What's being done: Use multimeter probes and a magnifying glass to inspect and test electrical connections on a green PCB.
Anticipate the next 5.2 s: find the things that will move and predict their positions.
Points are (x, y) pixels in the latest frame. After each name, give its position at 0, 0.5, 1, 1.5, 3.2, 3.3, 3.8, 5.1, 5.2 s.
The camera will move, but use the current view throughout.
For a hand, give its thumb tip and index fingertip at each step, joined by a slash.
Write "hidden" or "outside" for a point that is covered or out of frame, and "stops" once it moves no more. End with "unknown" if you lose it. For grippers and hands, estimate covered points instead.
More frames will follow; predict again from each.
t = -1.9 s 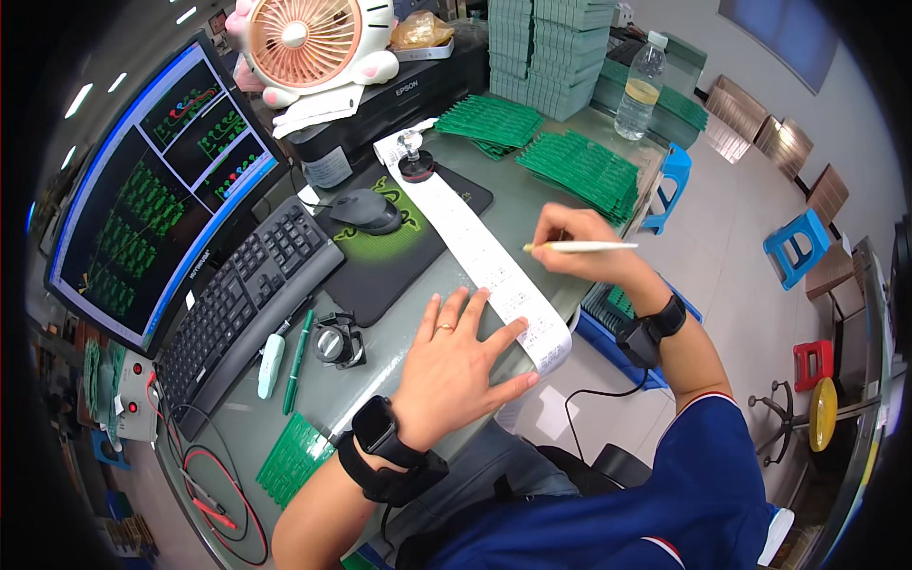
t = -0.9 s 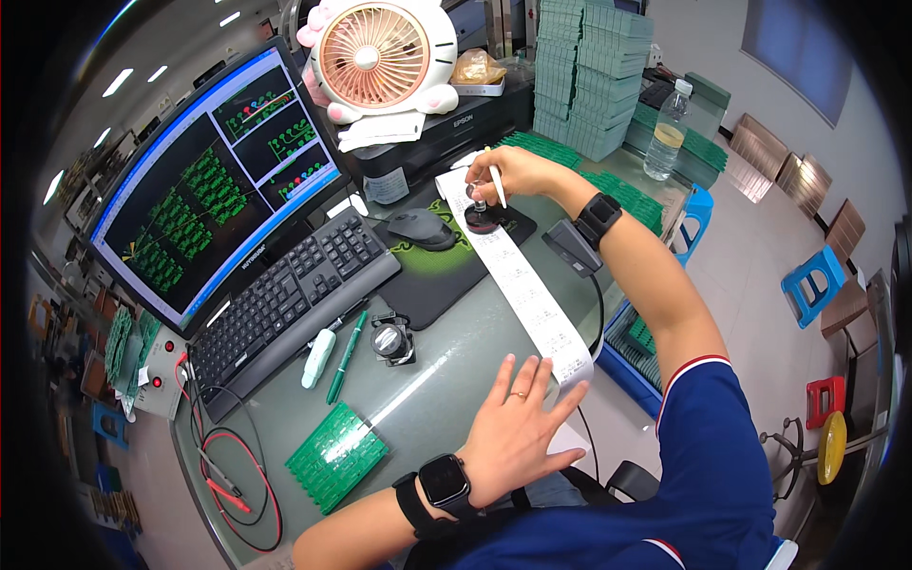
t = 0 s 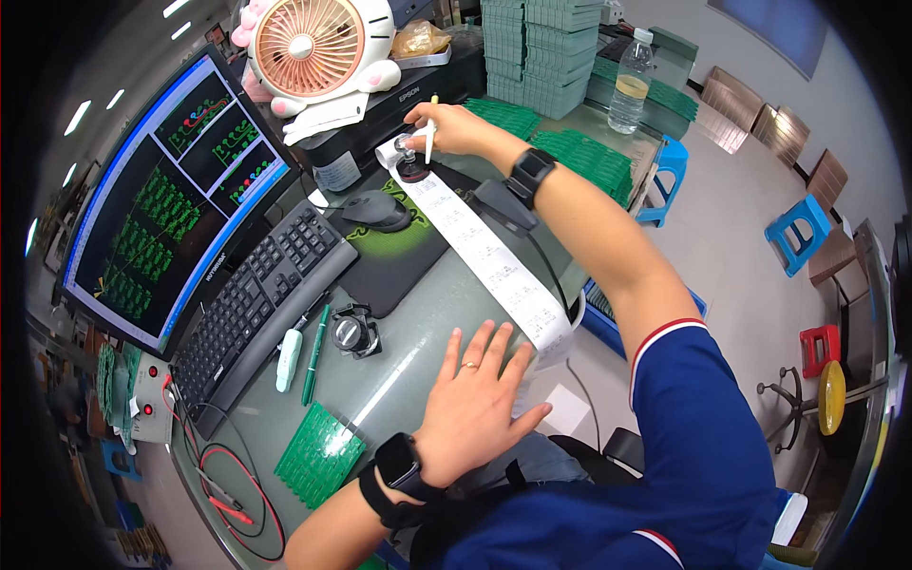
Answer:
white craft knife with yellow grip: (430, 131) (496, 337) (229, 342) (325, 220) (350, 223) (354, 224) (321, 253) (332, 427) (334, 428)
long white paper strip: (482, 249) (465, 235) stops
red multimeter probe: (231, 512) (231, 512) (231, 512) (231, 512) (231, 512) (231, 512) (231, 512) (206, 548) (191, 542)
grey multimeter probe: (219, 492) (219, 492) (219, 492) (219, 492) (219, 492) (219, 492) (219, 492) (194, 529) (175, 529)
left hand: (544, 405)/(524, 345) outside outside unknown
right hand: (409, 146)/(409, 119) (426, 335)/(406, 298) (178, 347)/(172, 317) (303, 223)/(310, 223) (330, 220)/(336, 214) (335, 221)/(341, 216) (300, 268)/(300, 254) (363, 468)/(308, 429) (365, 465)/(309, 429)

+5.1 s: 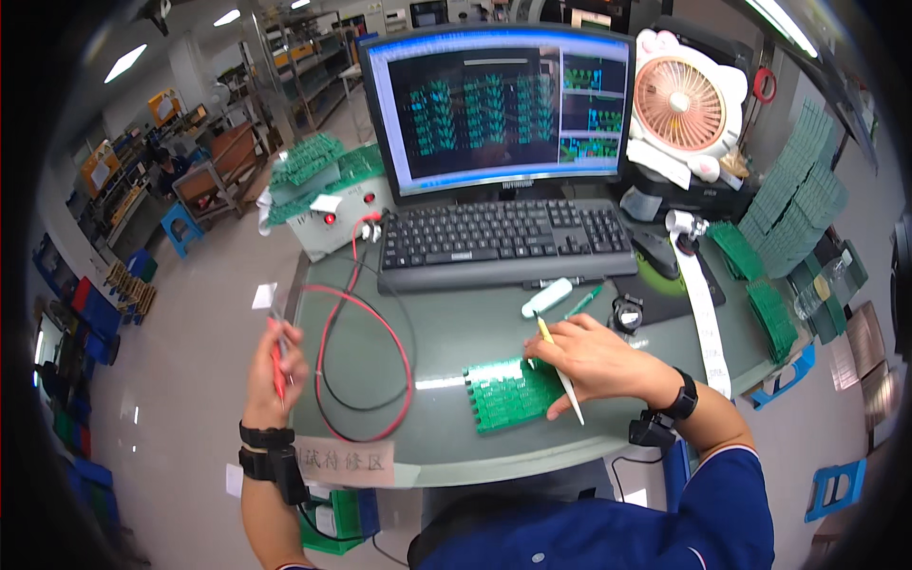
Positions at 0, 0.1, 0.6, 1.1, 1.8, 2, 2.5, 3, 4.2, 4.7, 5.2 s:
red multimeter probe: (278, 368) (271, 350) (321, 321) (323, 316) (414, 439) (415, 457) (422, 461) (420, 452) (421, 462) (420, 462) (416, 452)
grey multimeter probe: (282, 342) (264, 325) (315, 302) (317, 298) (429, 394) (428, 413) (430, 414) (429, 407) (428, 414) (426, 414) (424, 407)
left hand: (278, 327)/(283, 332) (250, 307)/(257, 309) (304, 285)/(334, 284) (304, 284)/(334, 273) (453, 408)/(483, 441) (454, 434)/(485, 454) (452, 435)/(486, 449) (454, 430)/(485, 447) (455, 434)/(492, 443) stops
right hand: (551, 415)/(537, 357) (552, 414)/(537, 357) (558, 421)/(541, 368) (556, 416)/(543, 366) (528, 373)/(517, 359) (519, 387)/(507, 379) (505, 389)/(507, 382) (510, 392)/(514, 382) stops

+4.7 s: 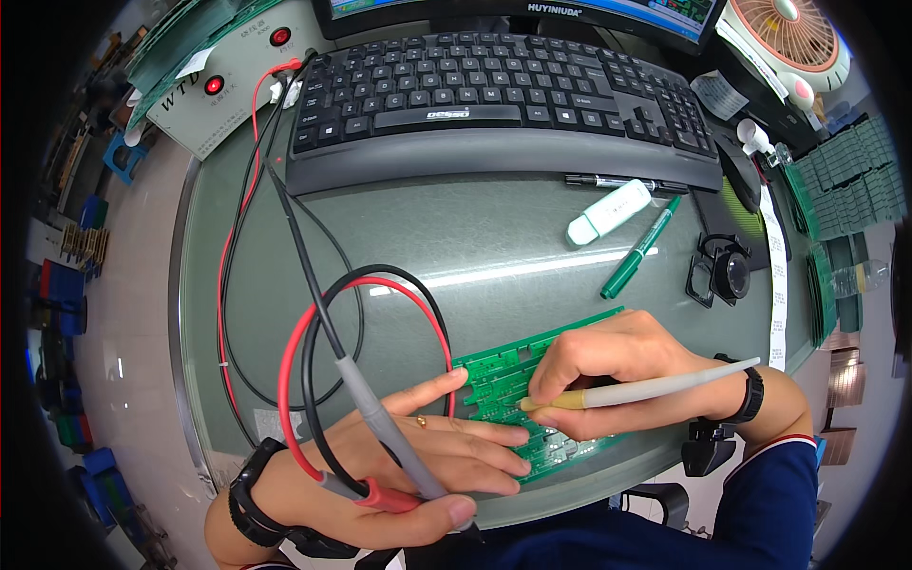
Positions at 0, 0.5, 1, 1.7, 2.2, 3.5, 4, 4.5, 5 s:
white craft knife with yellow grip: (636, 390) (636, 391) (639, 390) (635, 390) (637, 391) (668, 352) (681, 382) (625, 454) (608, 397)
red multimeter probe: (395, 500) (388, 490) (388, 492) (388, 489) (386, 492) (349, 406) (348, 418) (369, 383) (371, 384)
grey multimeter probe: (393, 440) (389, 432) (388, 435) (387, 432) (386, 435) (326, 316) (344, 333) (384, 317) (389, 317)
green circuit board panel: (546, 393) (544, 397) (544, 395) (543, 395) (541, 393) (571, 423) (571, 423) (559, 415) (556, 415)
green marker pen: (640, 248) (640, 248) (640, 248) (640, 248) (640, 248) (576, 259) (624, 276) (619, 403) (616, 343)
small green marker cap: (674, 202) (674, 202) (674, 202) (674, 202) (674, 202) (450, 347) (452, 369) (443, 340) (448, 341)
left hand: (456, 509)/(515, 492) (458, 501)/(510, 494) (455, 500)/(510, 495) (452, 498)/(510, 492) (450, 502)/(508, 491) (410, 383)/(471, 390) (403, 394)/(413, 440) (418, 346)/(432, 390) (424, 350)/(434, 397)
right hand: (549, 416)/(557, 401) (553, 412)/(557, 399) (556, 411)/(560, 396) (549, 414)/(558, 397) (552, 410)/(559, 396) (563, 345)/(584, 272) (576, 328)/(581, 319) (553, 473)/(573, 461) (536, 386)/(554, 367)

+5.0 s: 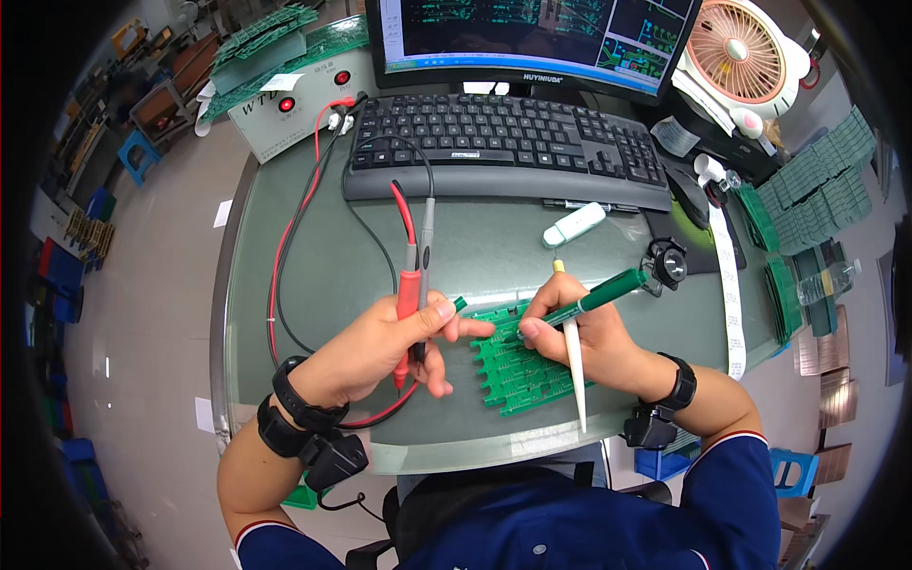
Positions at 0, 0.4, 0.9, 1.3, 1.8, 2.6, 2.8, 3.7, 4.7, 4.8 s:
white craft knife with yellow grip: (573, 342) (563, 346) (563, 345) (563, 345) (606, 292) (586, 239) (535, 332) (667, 310) (635, 280) (614, 302)
red multimeter probe: (406, 322) (406, 323) (406, 322) (406, 322) (399, 317) (382, 225) (426, 206) (409, 222) (452, 330) (450, 328)
grey multimeter probe: (425, 275) (424, 276) (425, 274) (426, 275) (421, 268) (364, 160) (429, 157) (392, 161) (591, 269) (586, 280)
green circuit board panel: (536, 355) (533, 356) (534, 355) (532, 355) (544, 351) (544, 351) (535, 354) (614, 363) (471, 379) (467, 377)
green marker pen: (577, 306) (570, 311) (571, 310) (570, 309) (582, 255) (599, 204) (654, 247) stops
small green marker cap: (459, 304) (458, 304) (458, 304) (457, 303) (460, 306) (617, 248) (654, 233) stops
left hand: (447, 295)/(448, 337) (447, 295)/(448, 337) (447, 295)/(448, 337) (446, 295)/(447, 336) (448, 303)/(453, 342) (420, 181)/(444, 218) (456, 180)/(456, 207) (419, 161)/(464, 213) (483, 291)/(480, 339) (478, 287)/(478, 340)
right hand: (520, 331)/(533, 322) (512, 339)/(525, 330) (513, 339)/(526, 328) (513, 338)/(526, 329) (544, 263)/(539, 267) (560, 231)/(581, 219) (515, 364)/(514, 304) (610, 381)/(607, 304) (568, 270)/(570, 278) (555, 301)/(562, 296)

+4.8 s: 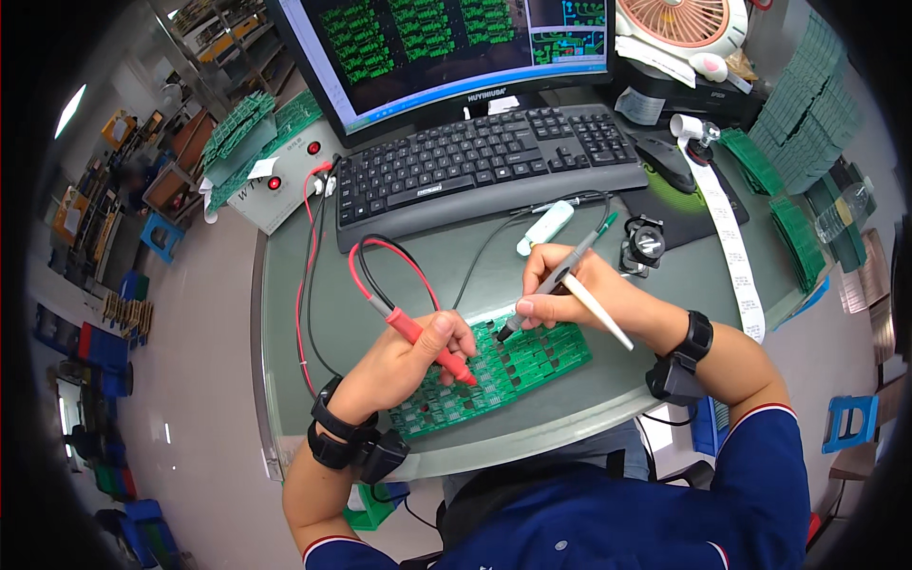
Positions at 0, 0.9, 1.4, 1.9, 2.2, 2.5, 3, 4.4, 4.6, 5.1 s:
white craft knife with yellow grip: (583, 296) (573, 308) (574, 308) (574, 307) (573, 308) (575, 308) (574, 308) (570, 311) (504, 274) (481, 208)
red multimeter probe: (433, 348) (420, 330) (419, 332) (420, 334) (420, 335) (420, 335) (423, 338) (423, 336) (422, 337) (319, 276)
grey multimeter probe: (550, 281) (550, 293) (549, 293) (548, 294) (549, 296) (550, 296) (549, 294) (545, 293) (479, 262) (279, 261)
green circuit board panel: (450, 388) (447, 390) (447, 390) (447, 390) (447, 390) (447, 390) (447, 390) (447, 390) (450, 393) (384, 321)
left hand: (444, 310)/(466, 353) (454, 330)/(444, 326) (452, 329)/(442, 325) (454, 332)/(442, 327) (454, 333)/(444, 328) (456, 333)/(443, 328) (460, 338)/(444, 331) (458, 337)/(446, 327) (454, 335)/(457, 317) (319, 245)/(342, 261)
right hand: (520, 307)/(533, 301) (516, 324)/(534, 312) (516, 322)/(534, 311) (517, 320)/(534, 311) (517, 324)/(534, 311) (518, 323)/(534, 312) (516, 325)/(534, 311) (511, 319)/(527, 307) (451, 287)/(467, 263) (453, 200)/(459, 197)

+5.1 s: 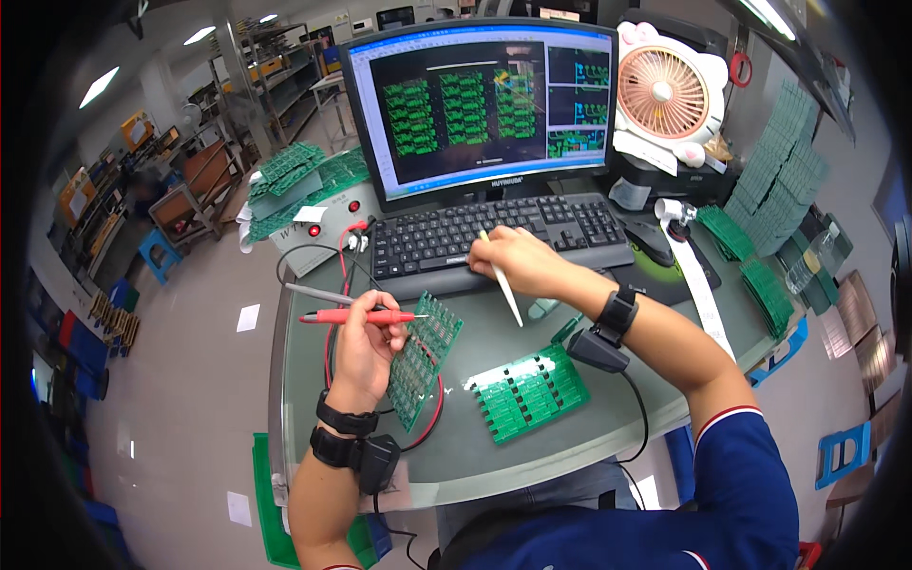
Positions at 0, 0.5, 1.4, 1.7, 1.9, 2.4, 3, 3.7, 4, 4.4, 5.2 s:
white craft knife with yellow grip: (502, 278) (514, 324) (611, 327) (602, 327) (600, 326) (599, 333) (601, 343) (679, 290) (680, 315) (661, 308) (545, 386)
red multimeter probe: (365, 316) (384, 326) (410, 395) (411, 394) (410, 391) (415, 391) (432, 404) (438, 451) (432, 446) (433, 451) hidden
grey multimeter probe: (331, 296) (348, 310) (402, 359) (403, 361) (400, 358) (398, 354) (409, 385) (443, 426) (436, 419) (436, 421) hidden
green circuit board panel: (422, 361) (468, 340) (532, 387) (530, 388) (530, 388) (532, 395) stops
black folding magnifier: (631, 307) (631, 307) (631, 307) (631, 307) (631, 307) (631, 307) (631, 307) (631, 307) (635, 309) (610, 307) (491, 427)
left hand: (369, 289)/(387, 306) (379, 300)/(414, 307) (426, 377)/(468, 413) (434, 377)/(474, 417) (434, 368)/(471, 418) (444, 372)/(470, 417) (460, 413)/(475, 424) (480, 457)/(508, 477) (476, 453)/(506, 467) (475, 451)/(501, 471) (481, 443)/(495, 468)
right hand: (479, 269)/(484, 267) (472, 361)/(464, 295) (582, 328)/(570, 325) (577, 331)/(569, 331) (575, 331)/(569, 331) (568, 339)/(568, 339) (562, 346)/(567, 343) (639, 267)/(636, 267) (662, 316)/(655, 300) (618, 306)/(623, 296) (534, 394)/(527, 380)

